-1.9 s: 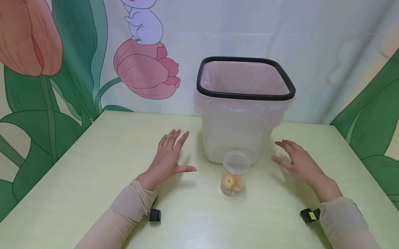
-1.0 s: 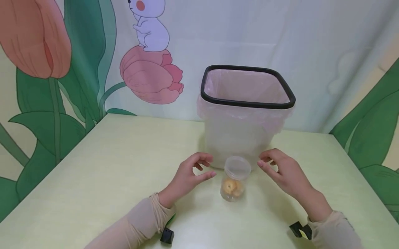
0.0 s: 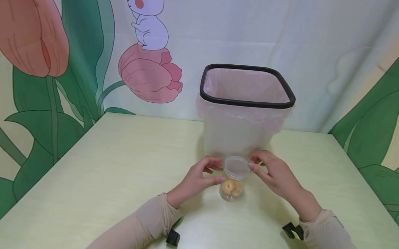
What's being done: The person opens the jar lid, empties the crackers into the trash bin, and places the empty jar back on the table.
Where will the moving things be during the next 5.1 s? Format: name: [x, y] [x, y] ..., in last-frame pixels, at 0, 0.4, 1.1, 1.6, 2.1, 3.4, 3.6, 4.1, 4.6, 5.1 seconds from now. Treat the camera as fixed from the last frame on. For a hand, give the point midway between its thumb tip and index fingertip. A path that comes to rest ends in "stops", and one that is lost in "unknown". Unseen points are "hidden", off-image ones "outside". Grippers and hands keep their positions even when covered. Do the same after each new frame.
clear plastic jar with crackers: [233, 183] [233, 183] [232, 182] [229, 180] stops
left hand: [216, 165] [223, 168] stops
right hand: [240, 157] [239, 157] [232, 156] [231, 158] [230, 159] [227, 163] stops

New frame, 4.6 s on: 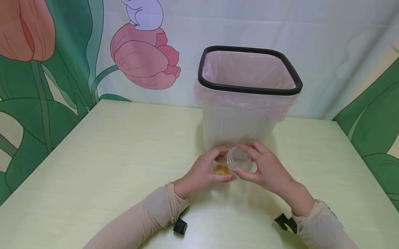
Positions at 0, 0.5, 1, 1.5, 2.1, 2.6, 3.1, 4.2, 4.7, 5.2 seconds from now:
clear round jar lid: [240, 158] [240, 160] [240, 161] [241, 161] [240, 161] [240, 162] stops
right hand: [227, 153] [228, 155] [227, 156] [228, 156] [228, 157] [227, 158] [227, 159] [229, 162] [229, 163] [228, 158]

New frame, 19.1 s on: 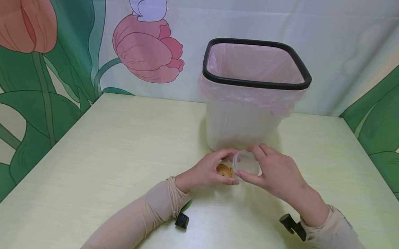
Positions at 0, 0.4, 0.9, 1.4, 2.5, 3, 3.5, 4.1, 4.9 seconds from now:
clear round jar lid: [246, 164] [246, 165] [246, 165] [247, 167] [247, 167] [246, 167] [247, 165] [253, 161] [257, 159]
left hand: [231, 164] [231, 164] [231, 164] [231, 164] [231, 164] [230, 164] [229, 163] [226, 160] [221, 157]

